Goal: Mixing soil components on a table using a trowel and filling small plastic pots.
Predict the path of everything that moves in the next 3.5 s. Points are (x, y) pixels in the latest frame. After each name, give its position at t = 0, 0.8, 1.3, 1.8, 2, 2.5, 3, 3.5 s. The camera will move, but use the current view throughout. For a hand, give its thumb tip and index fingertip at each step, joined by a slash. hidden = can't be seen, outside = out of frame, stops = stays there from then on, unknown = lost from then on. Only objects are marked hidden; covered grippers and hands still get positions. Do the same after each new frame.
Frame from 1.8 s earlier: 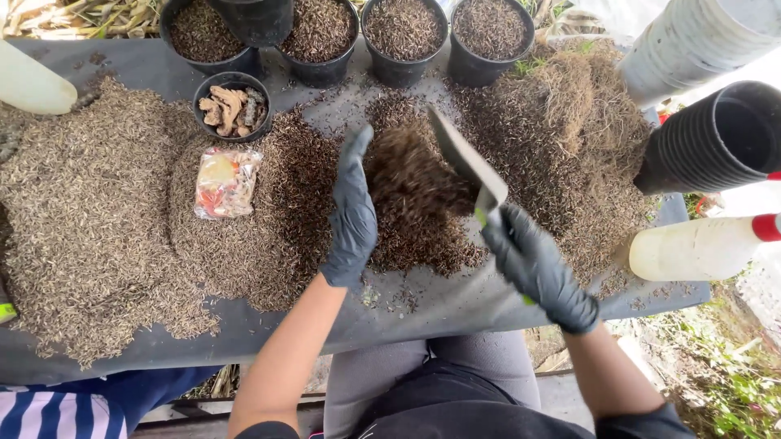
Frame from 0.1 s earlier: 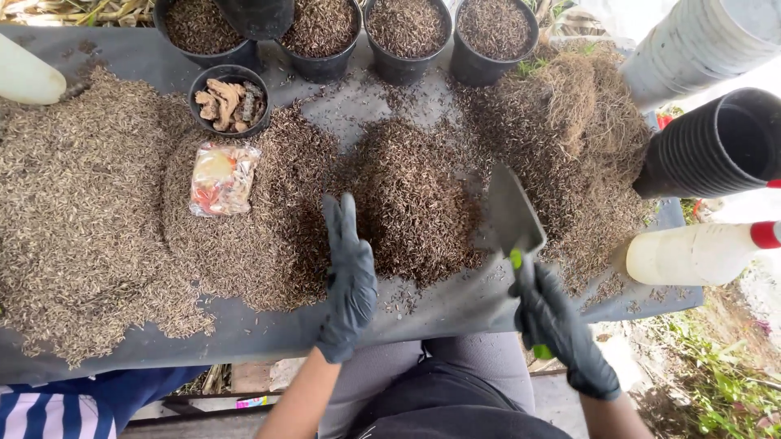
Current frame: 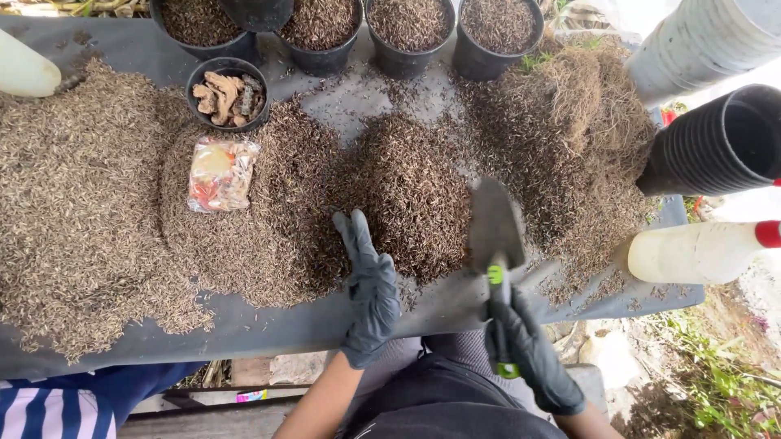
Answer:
gray trowel with green-accented handle: (498, 262) (457, 169) (511, 203) (477, 224) (485, 221) (471, 257) (453, 262) (530, 208)
left hand: (356, 241)/(338, 212) (374, 134)/(378, 109) (356, 198)/(350, 157) (341, 213)/(336, 174) (318, 215)/(319, 179) (288, 223)/(295, 185) (291, 271)/(312, 194) (300, 212)/(292, 185)
right hand: (502, 306)/(487, 293) (475, 198)/(471, 183) (520, 247)/(511, 219) (470, 274)/(480, 244) (492, 264)/(506, 228) (490, 259)/(516, 248) (472, 265)/(469, 253) (526, 254)/(522, 221)

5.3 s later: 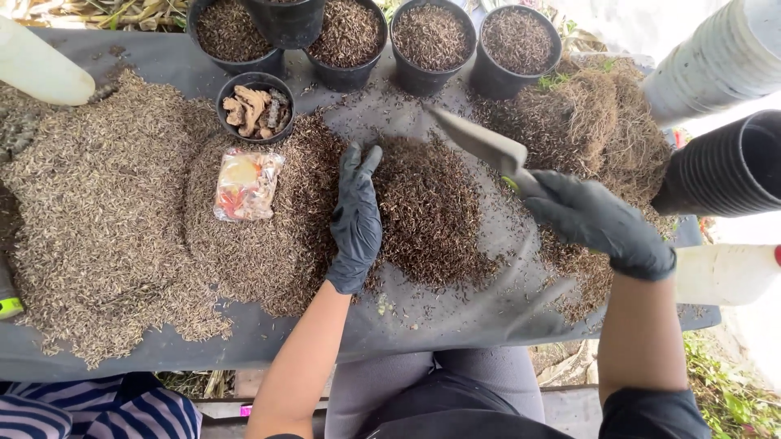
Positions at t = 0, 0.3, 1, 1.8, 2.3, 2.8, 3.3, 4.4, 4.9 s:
gray trowel with green-accented handle: (510, 166) (476, 219) (516, 281) (490, 204) (529, 213) (494, 253) (526, 259) (517, 231) (493, 251)
left hand: (367, 181)/(365, 144) (374, 182)/(373, 147) (363, 252)/(355, 218) (378, 128)/(386, 110) (385, 173)/(378, 123) (393, 236)/(379, 194) (354, 238)/(356, 203) (347, 249)/(345, 226) (382, 188)/(370, 165)
right hand: (532, 204)/(515, 188) (489, 245)/(489, 234) (499, 323)/(510, 286) (498, 237)/(496, 211) (503, 271)/(513, 222) (503, 306)/(495, 261) (542, 300)/(555, 268) (544, 260)/(534, 229) (503, 297)/(504, 260)

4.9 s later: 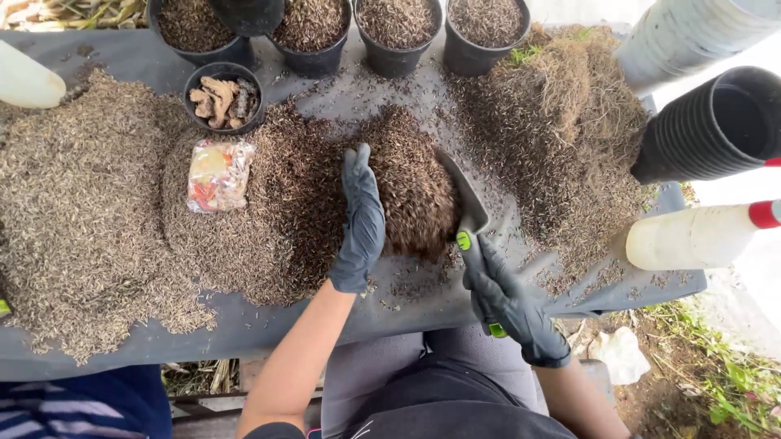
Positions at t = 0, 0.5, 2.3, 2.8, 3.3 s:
gray trowel with green-accented handle: (469, 232) (462, 165) (485, 223) (474, 258) (453, 262)
pile of dark soil and husk mix: (412, 189) (412, 196) (397, 207) (393, 197) (395, 197)
left hand: (356, 176)/(344, 154) (350, 125)/(360, 108) (322, 237)/(306, 197) (298, 220)/(284, 200) (295, 313)/(292, 221)
right hand: (480, 277)/(481, 240) (461, 207)/(466, 165) (496, 266)/(490, 241) (514, 244)/(504, 246) (480, 265)/(480, 251)

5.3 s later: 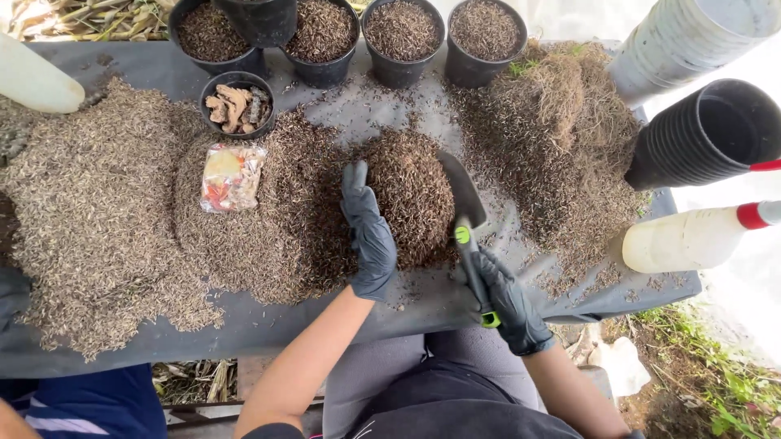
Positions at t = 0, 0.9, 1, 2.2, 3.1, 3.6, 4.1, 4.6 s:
gray trowel with green-accented handle: (465, 228) (489, 221) (489, 246) (506, 202) (472, 172) (494, 194) (462, 228) (431, 232)
left hand: (367, 197)/(357, 165) (332, 192)/(330, 147) (337, 187)/(331, 156) (338, 180)/(327, 155) (337, 116)/(338, 87) (314, 183)/(321, 150) (354, 190)/(352, 153) (333, 194)/(315, 155)
right hand: (480, 256)/(464, 265) (498, 259)/(504, 228) (508, 267)/(509, 241) (514, 231)/(505, 216) (480, 195)/(467, 201) (489, 234)/(495, 210) (478, 251)/(463, 254) (495, 260)/(464, 251)

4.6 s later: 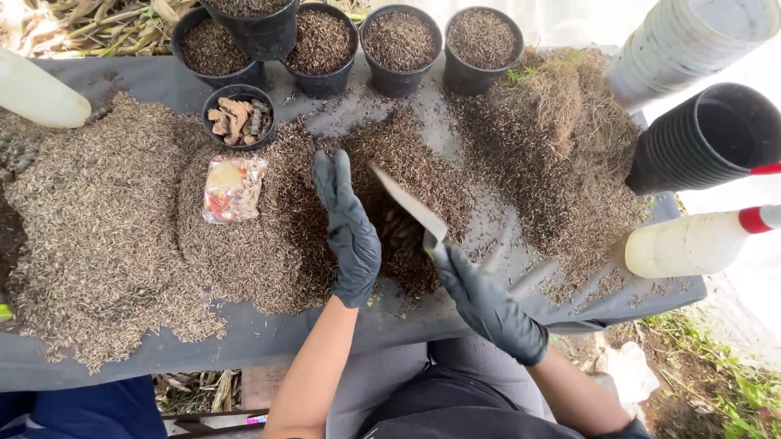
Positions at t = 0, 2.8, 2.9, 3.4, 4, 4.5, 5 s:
gray trowel with green-accented handle: (432, 234) (449, 248) (432, 253) (498, 275) (486, 250) (520, 205) (489, 173)
pile of dark soil and husk mix: (409, 201) (412, 216) (411, 213) (402, 218) (399, 205) (412, 193) (414, 198)
left hand: (334, 197)/(315, 159) (361, 221)/(340, 176) (308, 231)/(324, 181) (308, 228)/(315, 172) (304, 221)/(325, 182) (329, 200)/(314, 169) (348, 149)/(353, 116)
right hand: (497, 262)/(466, 254) (465, 272)/(455, 256) (438, 295)/(439, 252) (530, 282)/(511, 256) (510, 255)/(497, 238) (524, 236)/(525, 208) (519, 190)/(495, 186)

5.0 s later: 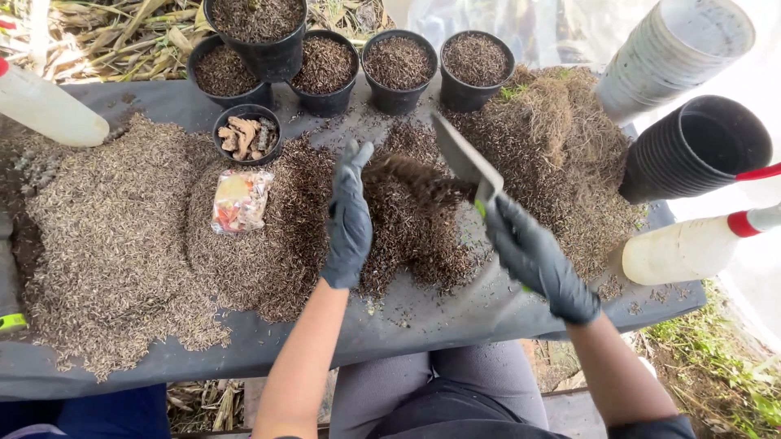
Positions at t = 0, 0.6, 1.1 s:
gray trowel with green-accented handle: (486, 189) (459, 198) (477, 219)
left hand: (351, 167)/(356, 138) (361, 158)/(365, 136) (358, 223)/(369, 194)
right hand: (515, 205)/(492, 201) (466, 238)/(459, 202) (492, 253)/(473, 223)

